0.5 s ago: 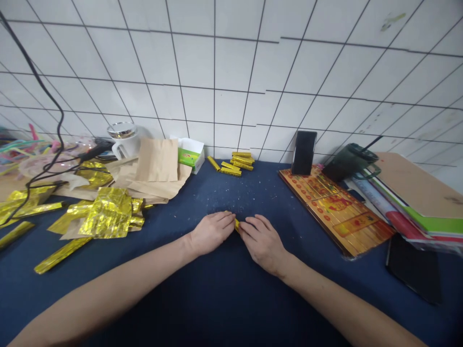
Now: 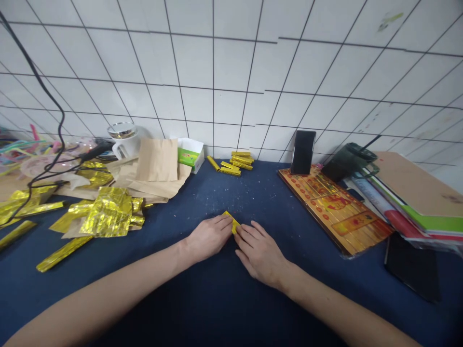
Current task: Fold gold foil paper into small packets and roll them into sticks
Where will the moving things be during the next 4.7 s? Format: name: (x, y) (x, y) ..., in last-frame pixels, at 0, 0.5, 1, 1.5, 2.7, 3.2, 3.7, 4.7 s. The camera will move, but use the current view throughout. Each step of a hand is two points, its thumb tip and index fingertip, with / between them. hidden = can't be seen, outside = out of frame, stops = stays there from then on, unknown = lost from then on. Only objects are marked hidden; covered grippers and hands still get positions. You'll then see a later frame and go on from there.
left hand: (230, 233)/(235, 226) (237, 251)/(235, 220) (236, 251)/(233, 219) (246, 267)/(242, 224) (237, 286)/(239, 241) (235, 287)/(237, 241) (224, 268)/(233, 238) (225, 236)/(232, 226)
right hand: (238, 249)/(233, 236) (230, 273)/(233, 237) (230, 274)/(233, 236) (230, 274)/(232, 235) (250, 239)/(242, 225) (233, 261)/(235, 226) (241, 262)/(240, 232) (246, 255)/(242, 233)

